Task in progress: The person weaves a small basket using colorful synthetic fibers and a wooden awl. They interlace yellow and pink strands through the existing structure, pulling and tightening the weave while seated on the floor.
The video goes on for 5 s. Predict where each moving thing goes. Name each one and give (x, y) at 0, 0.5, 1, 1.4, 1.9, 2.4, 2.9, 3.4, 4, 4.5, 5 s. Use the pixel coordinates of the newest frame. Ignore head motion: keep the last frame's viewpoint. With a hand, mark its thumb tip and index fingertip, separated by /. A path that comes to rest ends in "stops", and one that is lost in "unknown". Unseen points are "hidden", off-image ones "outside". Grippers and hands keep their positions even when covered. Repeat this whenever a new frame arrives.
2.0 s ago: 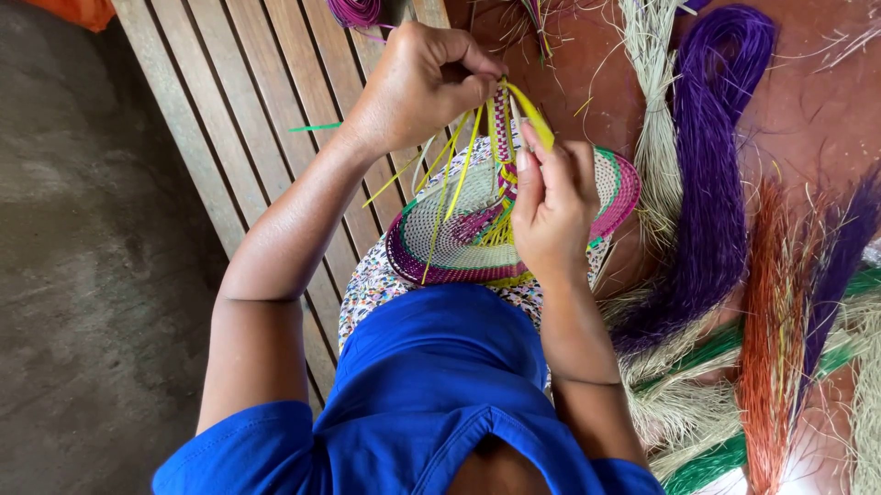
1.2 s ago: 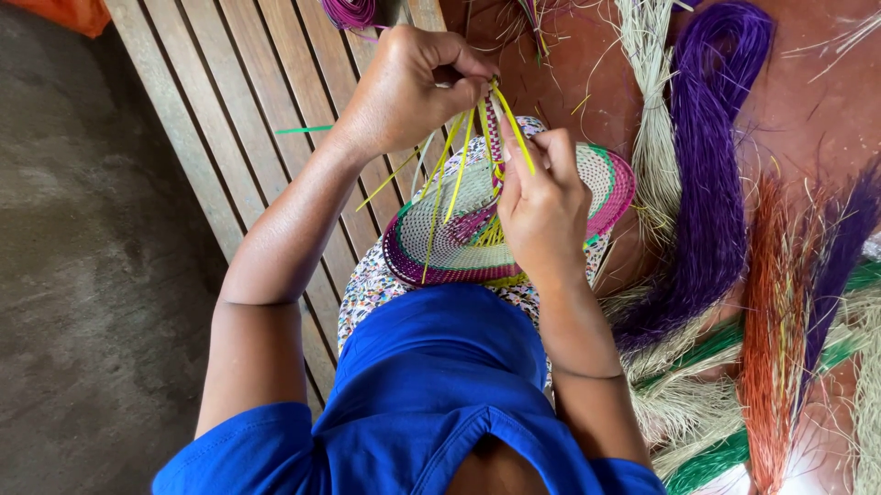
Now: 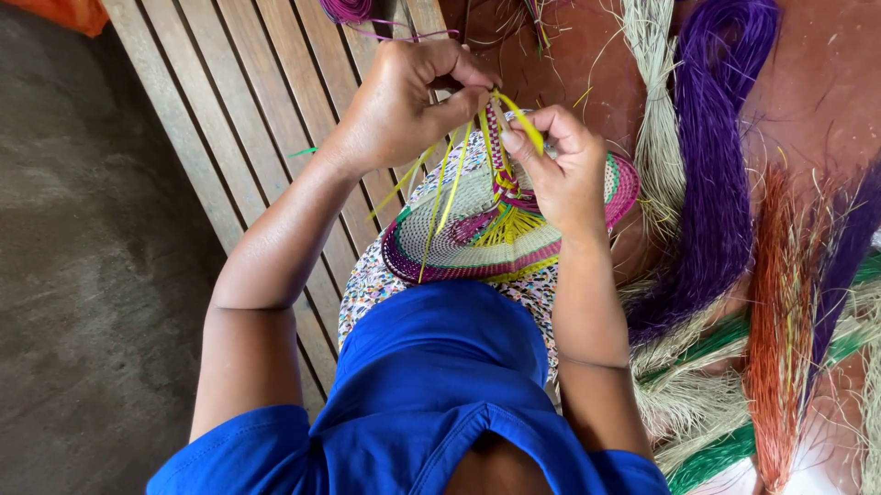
pointed wooden awl: (501, 121) (505, 137) (516, 170) (513, 160) (513, 164) (513, 164) (554, 119) (546, 158) (529, 142) (513, 128) (513, 128)
left hand: (477, 95)/(490, 92) (494, 121)/(519, 117) (505, 124)/(506, 107) (493, 92)/(498, 83) (486, 89)/(495, 81) (491, 95)/(493, 85) (496, 87)/(495, 89) (493, 77)/(496, 53) (499, 69)/(492, 78) (499, 79)/(491, 86) (498, 82)/(494, 87)
right hand: (507, 135)/(515, 132) (506, 144)/(514, 150) (503, 142)/(522, 160) (505, 146)/(518, 170) (507, 151)/(516, 170) (509, 152)/(516, 172) (506, 126)/(524, 121) (516, 167)/(526, 182) (547, 158)/(550, 116) (527, 148)/(520, 119) (523, 143)/(519, 115)

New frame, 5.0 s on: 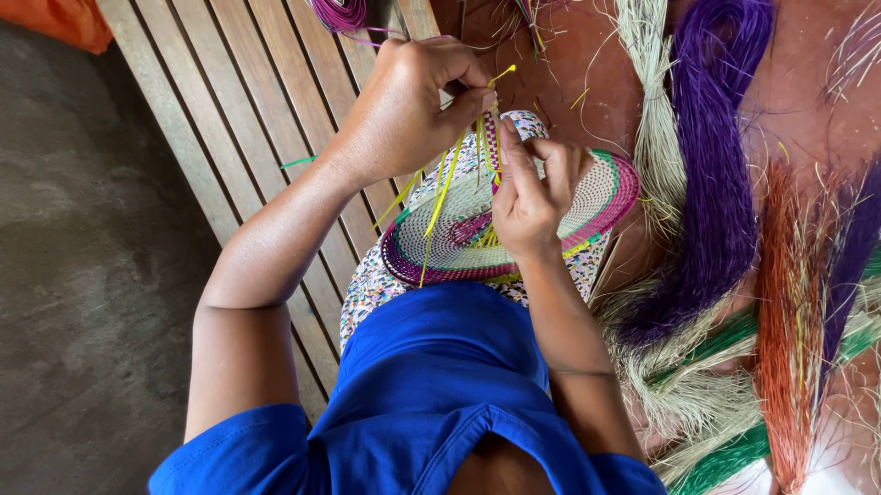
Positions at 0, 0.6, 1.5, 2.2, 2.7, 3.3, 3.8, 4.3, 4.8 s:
pointed wooden awl: (500, 138) (494, 136) (485, 133) (483, 146) (503, 142) (498, 138) stops
left hand: (483, 93)/(479, 99) (484, 114)/(501, 132) (466, 107)/(460, 99) (449, 90)/(435, 80) (446, 82)/(448, 94) (459, 90)/(432, 92) (469, 90)/(452, 91) (474, 90)/(466, 87) (462, 87)/(471, 94)
right hand: (511, 152)/(506, 124) (499, 150)/(496, 131) (495, 150)/(498, 132) (491, 156)/(491, 145) (503, 153)/(511, 137) stops

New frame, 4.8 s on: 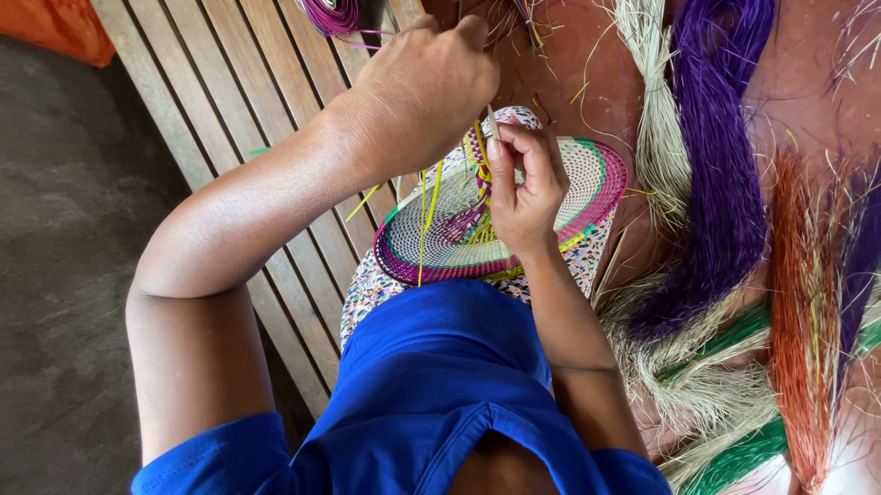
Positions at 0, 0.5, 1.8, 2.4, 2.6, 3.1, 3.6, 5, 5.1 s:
pointed wooden awl: (493, 128) (531, 137) hidden (529, 144) (518, 141) (577, 163) (488, 128) hidden hidden
left hand: (453, 85)/(463, 91) (454, 87)/(460, 90) (439, 106)/(470, 70) (480, 91)/(482, 96) (476, 93)/(485, 100) (490, 112)/(484, 86) (479, 82)/(483, 82) (457, 74)/(483, 76) (463, 88)/(483, 99)
right hand: (498, 146)/(501, 132) (512, 142)/(521, 137) (499, 165)/(509, 154) (499, 135)/(514, 142) (487, 141)/(510, 153) (540, 171)/(536, 178) (502, 147)/(491, 123) (488, 135)/(483, 112) (483, 135)/(484, 117)

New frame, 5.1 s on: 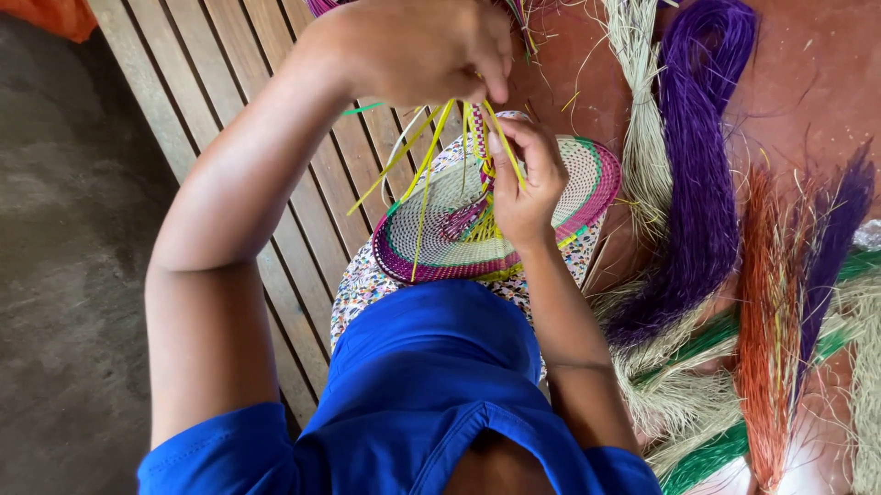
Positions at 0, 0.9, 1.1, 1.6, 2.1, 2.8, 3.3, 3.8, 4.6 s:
colorful round woven basket piece with braided handle: (494, 202) (496, 202) (498, 202) (497, 203) (499, 203) (502, 205) (501, 206) (500, 199) (518, 231)
pointed wooden awl: hidden (488, 123) (489, 122) (488, 129) (503, 128) (526, 123) (529, 117) (535, 156) (549, 176)
left hand: (484, 91)/(502, 103) (461, 80)/(465, 88) (460, 80)/(466, 87) (460, 79)/(448, 79) (479, 89)/(463, 72) (488, 85)/(493, 87) (480, 82)/(481, 78) (485, 87)/(480, 74) (514, 135)/(534, 131)
right hand: (498, 138)/(500, 120) (497, 137)/(499, 131) (497, 140)/(500, 133) (494, 143)/(499, 139) (503, 147)/(510, 147) (509, 124)/(506, 111) (488, 123)/(502, 111) (506, 168)/(508, 166) (537, 178)/(526, 170)

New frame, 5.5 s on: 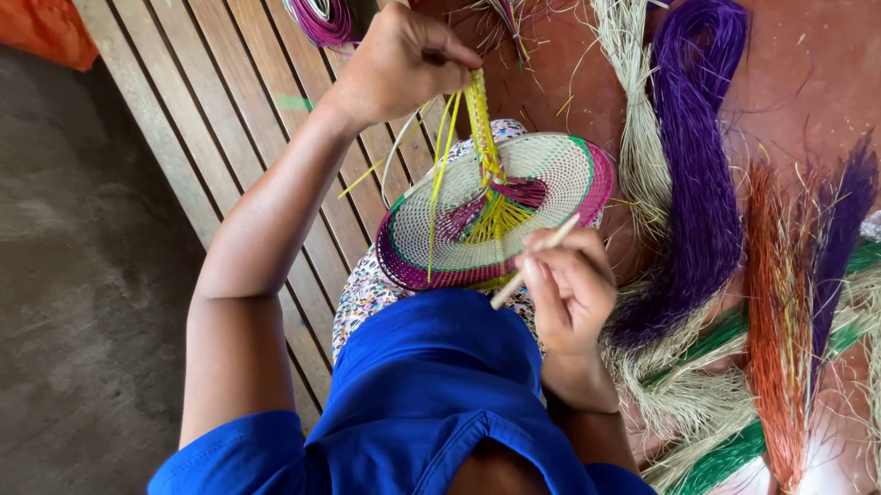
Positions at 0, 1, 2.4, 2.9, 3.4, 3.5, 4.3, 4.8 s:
colorful round woven basket piece with braided handle: (494, 202) (501, 216) (503, 218) (504, 219) (504, 220) (504, 220) (513, 224) (509, 227)
pointed wooden awl: (535, 261) (505, 138) (506, 141) (506, 139) (504, 131) (504, 131) (517, 147) (513, 150)
left hand: (467, 76)/(479, 67) (494, 100)/(504, 91) (497, 104)/(508, 95) (493, 100)/(506, 94) (493, 99)/(504, 94) (494, 97)/(504, 95) (499, 111)/(520, 104) (501, 115)/(518, 108)
right hand: (535, 254)/(525, 253) (516, 165)/(511, 136) (512, 160)/(518, 138) (512, 167)/(515, 140) (518, 164)/(509, 136) (520, 167)/(509, 137) (532, 175)/(520, 142) (518, 164)/(525, 141)

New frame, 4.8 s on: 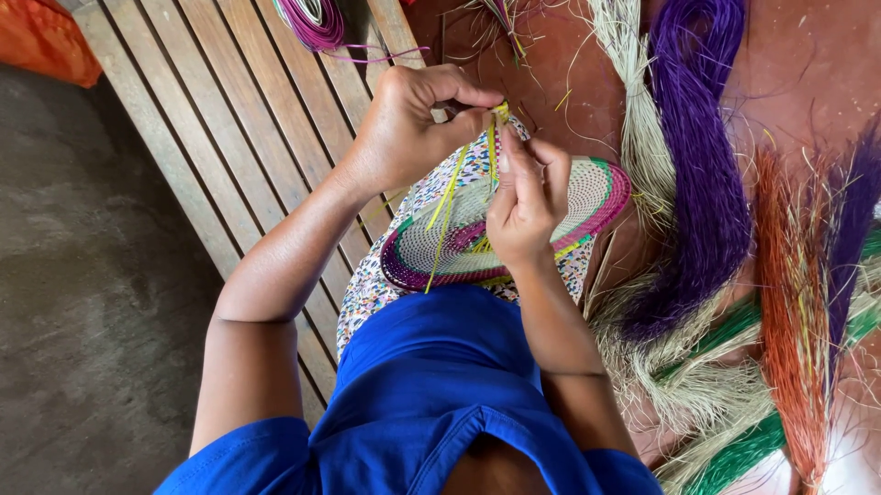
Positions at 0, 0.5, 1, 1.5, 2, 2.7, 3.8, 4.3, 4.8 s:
pointed wooden awl: (501, 143) (499, 136) (500, 156) (501, 147) (500, 148) (502, 150) (545, 143) (539, 129) (540, 185)
left hand: (487, 109)/(503, 101) (479, 99)/(500, 100) (495, 148)/(510, 141) (489, 109)/(492, 104) (492, 107)/(490, 103) (488, 105)/(497, 106) (493, 110)/(489, 101) (480, 96)/(488, 98) (497, 93)/(498, 78)
right hand: (507, 157)/(511, 133) (503, 147)/(512, 150) (507, 164)/(508, 160) (507, 165)/(505, 173) (508, 166)/(504, 173) (508, 168)/(506, 174) (552, 140)/(551, 138) (499, 124)/(505, 130) (511, 182)/(522, 188)

